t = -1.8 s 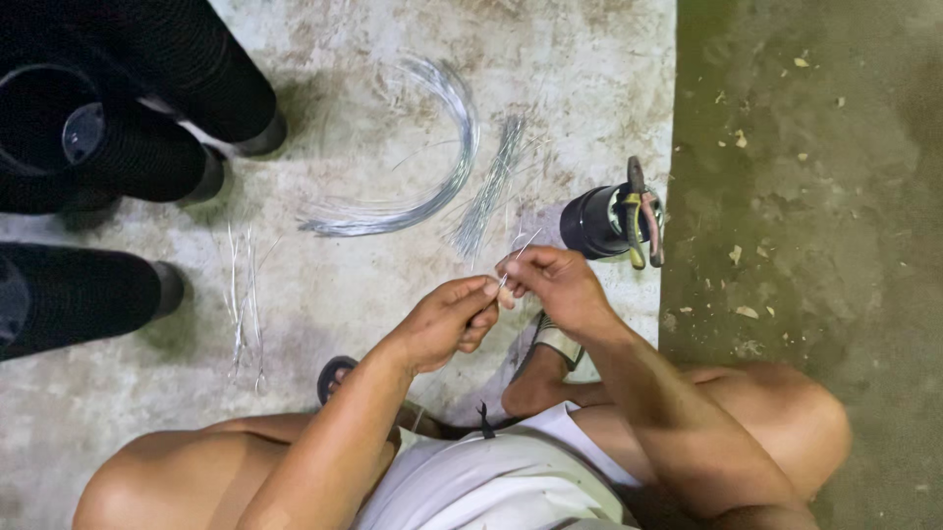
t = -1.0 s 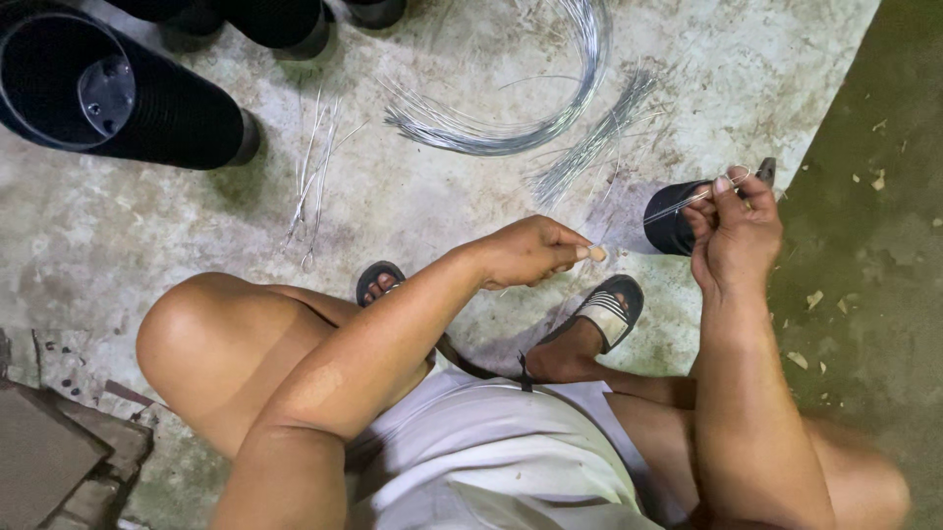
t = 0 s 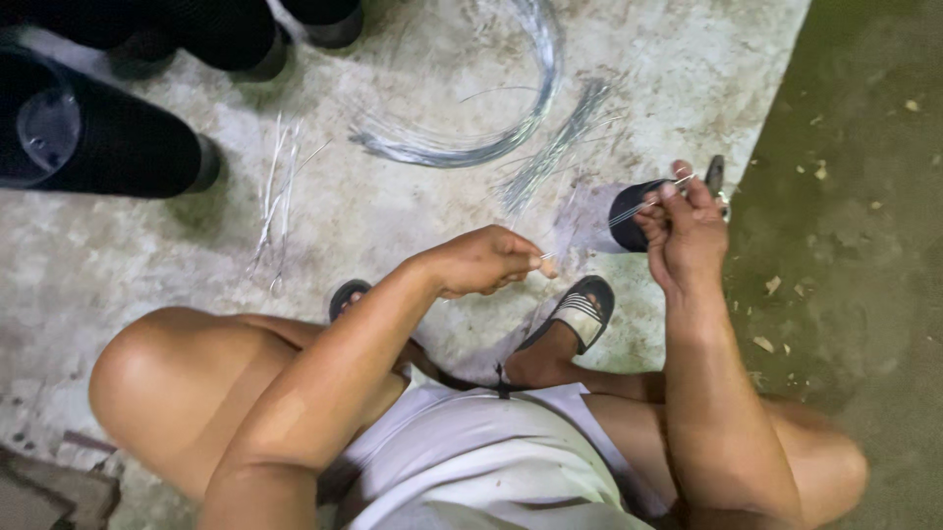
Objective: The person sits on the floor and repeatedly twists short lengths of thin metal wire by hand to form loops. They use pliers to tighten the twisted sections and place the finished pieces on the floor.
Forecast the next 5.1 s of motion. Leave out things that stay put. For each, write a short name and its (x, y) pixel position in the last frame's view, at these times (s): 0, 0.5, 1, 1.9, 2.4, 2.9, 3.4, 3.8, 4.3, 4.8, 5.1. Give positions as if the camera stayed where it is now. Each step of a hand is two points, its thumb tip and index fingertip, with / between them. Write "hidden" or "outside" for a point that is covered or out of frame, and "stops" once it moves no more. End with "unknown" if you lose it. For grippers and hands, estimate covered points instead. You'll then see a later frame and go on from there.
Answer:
thin wire piece with twisted loop: (582, 238) (549, 233) (557, 228) (556, 236) (557, 244) (552, 229) (565, 254) (553, 267) (551, 244) (562, 260) (555, 279)
left hand: (538, 265)/(553, 278) (518, 254)/(517, 252) (560, 234)/(557, 232) (559, 240)/(562, 229) (553, 251)/(554, 253) (541, 232)/(543, 235) (550, 261)/(551, 255) (551, 272)/(549, 273) (550, 248)/(548, 243) (555, 264)/(552, 262) (556, 284)/(552, 283)
right hand: (667, 191)/(675, 170) (623, 205)/(617, 208) (570, 225)/(565, 232) (591, 233)/(579, 225) (597, 246)/(585, 245) (570, 248)/(578, 240) (589, 264)/(594, 250) (563, 268)/(556, 269) (562, 275)/(561, 269) (579, 266)/(587, 256) (567, 274)/(562, 275)

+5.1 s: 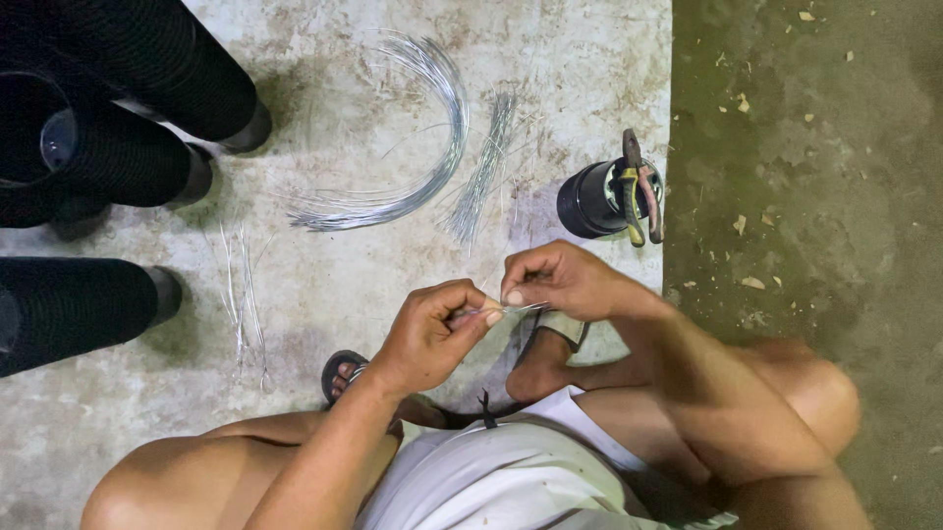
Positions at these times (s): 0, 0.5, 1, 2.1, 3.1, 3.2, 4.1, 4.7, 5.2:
thin wire piece with twisted loop: (498, 309) (484, 290) (495, 308) (490, 311) (493, 308) (493, 308) (499, 314) (493, 311) (486, 306)
left hand: (496, 317)/(493, 316) (477, 293)/(474, 287) (488, 320)/(485, 318) (484, 323)/(472, 318) (491, 311)/(486, 319) (492, 312)/(487, 320) (494, 331)/(480, 330) (490, 320)/(482, 317) (482, 309)/(482, 302)
right hand: (511, 300)/(507, 301) (500, 298)/(494, 300) (516, 309)/(514, 299) (506, 323)/(504, 309) (504, 316)/(503, 301) (505, 315)/(505, 304) (512, 317)/(510, 320) (532, 302)/(530, 309) (537, 312)/(546, 314)

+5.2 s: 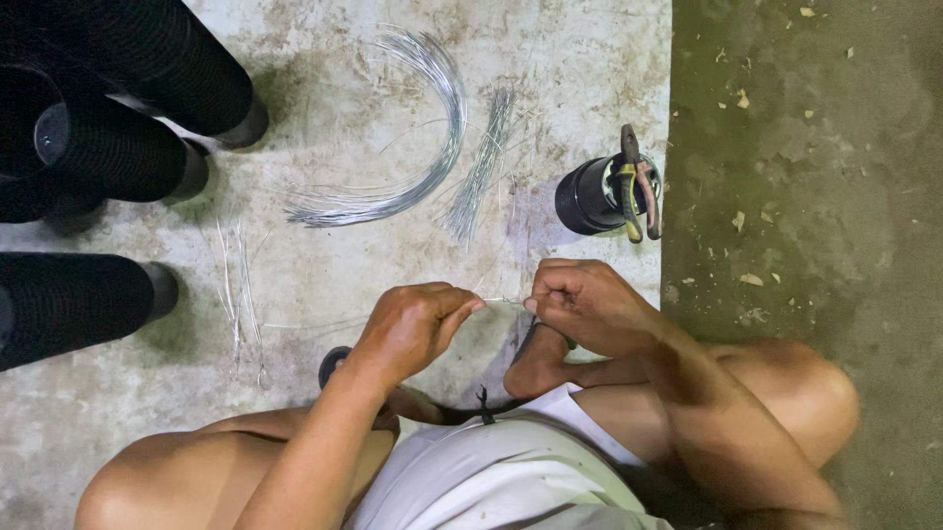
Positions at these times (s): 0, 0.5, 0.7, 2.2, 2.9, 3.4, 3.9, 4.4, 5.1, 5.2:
pliers with yellow and pink handles: (635, 180) (635, 180) (635, 180) (454, 296) (463, 297) (469, 304) (460, 306) (455, 311) (457, 300) (458, 301)
thin wire piece with twisted loop: (483, 302) (453, 262) (415, 224) (431, 181) (453, 212) (464, 210) (467, 198) stops
left hand: (479, 304)/(479, 297) (482, 282)/(478, 264) (452, 268)/(455, 256) (390, 279)/(393, 247) (389, 278)/(387, 256) (402, 272)/(415, 289) (398, 270)/(417, 288) (400, 273)/(419, 287) (403, 281)/(398, 257) (404, 281)/(401, 257)
right hand: (535, 307)/(544, 309) (488, 310)/(495, 300) (549, 225)/(572, 195) (485, 319)/(484, 304) (496, 318)/(500, 309) (503, 320)/(487, 299) (483, 327)/(468, 315) (481, 331)/(462, 309) (483, 321)/(478, 307) (482, 321)/(483, 312)

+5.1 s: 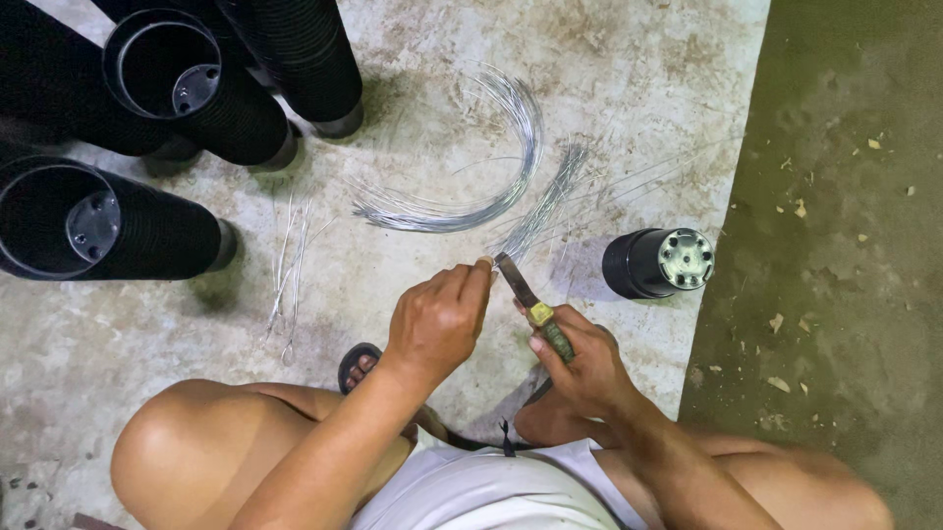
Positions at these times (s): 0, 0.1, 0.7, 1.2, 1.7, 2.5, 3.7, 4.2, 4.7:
pliers with yellow and pink handles: (536, 311) (536, 312) (537, 311) (537, 308) (614, 246) (688, 257) stops
thin wire piece with twisted loop: (554, 225) (555, 224) (560, 210) (555, 206) (560, 181) (586, 219) (579, 268) (530, 292) (297, 255)
left hand: (482, 285)/(484, 263) (481, 286)/(485, 264) (490, 280)/(491, 280) (488, 273)/(501, 285) (484, 270)/(506, 268) (505, 289)/(513, 282) (528, 323)/(543, 336) (515, 317)/(526, 325) (337, 253)/(339, 254)
right hand: (536, 343)/(532, 330) (534, 343)/(536, 336) (538, 339)/(527, 319) (538, 337)/(523, 310) (604, 276)/(610, 284) (602, 267)/(599, 248) (544, 314)/(538, 303) (532, 289)/(521, 287) (536, 306)/(533, 300)

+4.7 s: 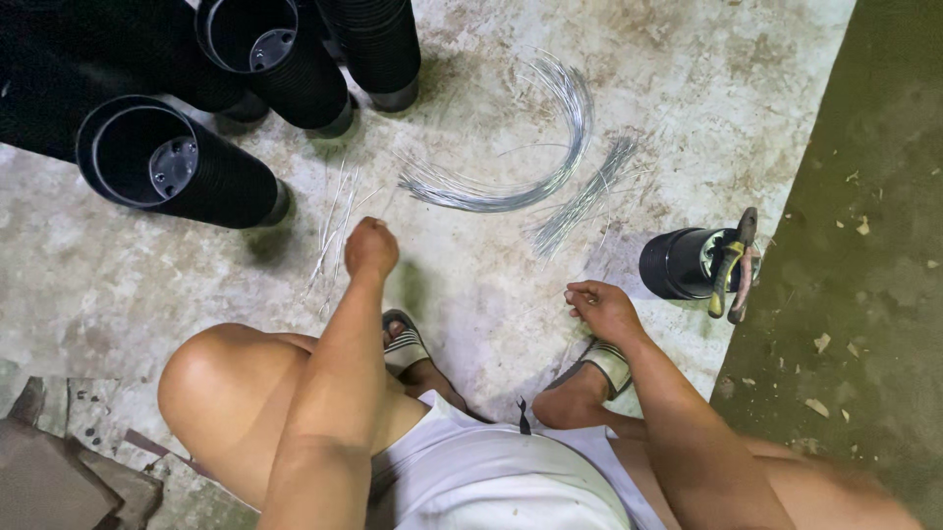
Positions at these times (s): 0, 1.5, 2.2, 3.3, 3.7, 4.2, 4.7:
long thin wire strand: hidden (609, 230) (549, 295) (487, 186) (538, 225) (568, 256) (552, 245)
left hand: (379, 223)/(380, 225) (537, 264)/(536, 239) (478, 200)/(462, 187) (477, 198)/(495, 187) (532, 234)/(542, 227) (558, 268)/(567, 261) (540, 243)/(552, 241)
right hand: (568, 296)/(566, 290) (608, 209)/(614, 197) (558, 306)/(548, 293) (570, 300)/(562, 275) (536, 298)/(536, 272) (575, 260)/(584, 246) (556, 277)/(564, 249)

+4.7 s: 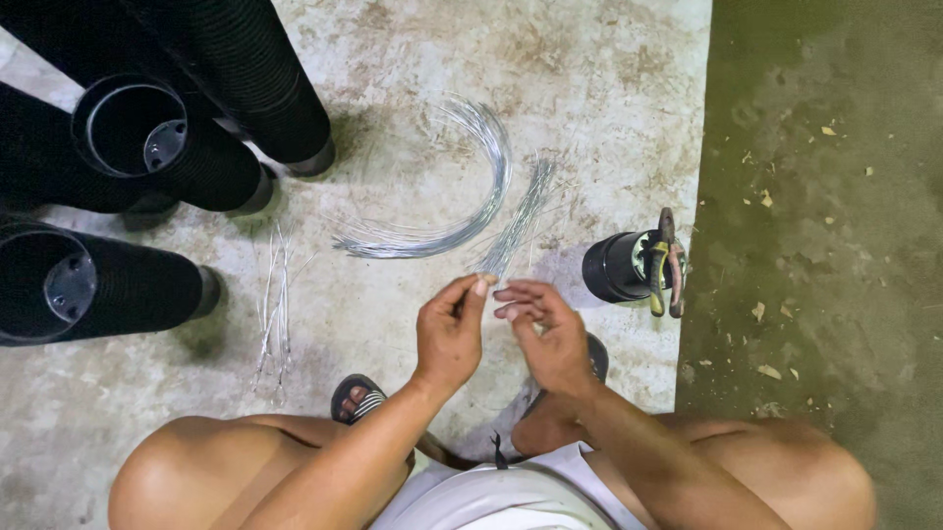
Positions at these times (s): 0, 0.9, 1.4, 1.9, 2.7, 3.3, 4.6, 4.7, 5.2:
long thin wire strand: (494, 284) (454, 312) (461, 316) (460, 311) (511, 319) (513, 321) (509, 330) stops
left hand: (481, 285)/(493, 279) (365, 243)/(382, 237) (308, 247)/(334, 247) (308, 246)/(333, 243) (512, 330)/(506, 309) (509, 317)/(514, 317) (508, 339)/(501, 344) (507, 341)/(498, 350) (505, 335)/(496, 360)
right hand: (504, 313)/(506, 285) (514, 333)/(517, 324) (548, 335)/(555, 329) (550, 334)/(554, 324) (523, 320)/(523, 323) (523, 324)/(517, 328) (522, 342)/(517, 341) (521, 342)/(517, 341) (532, 354)/(524, 338)

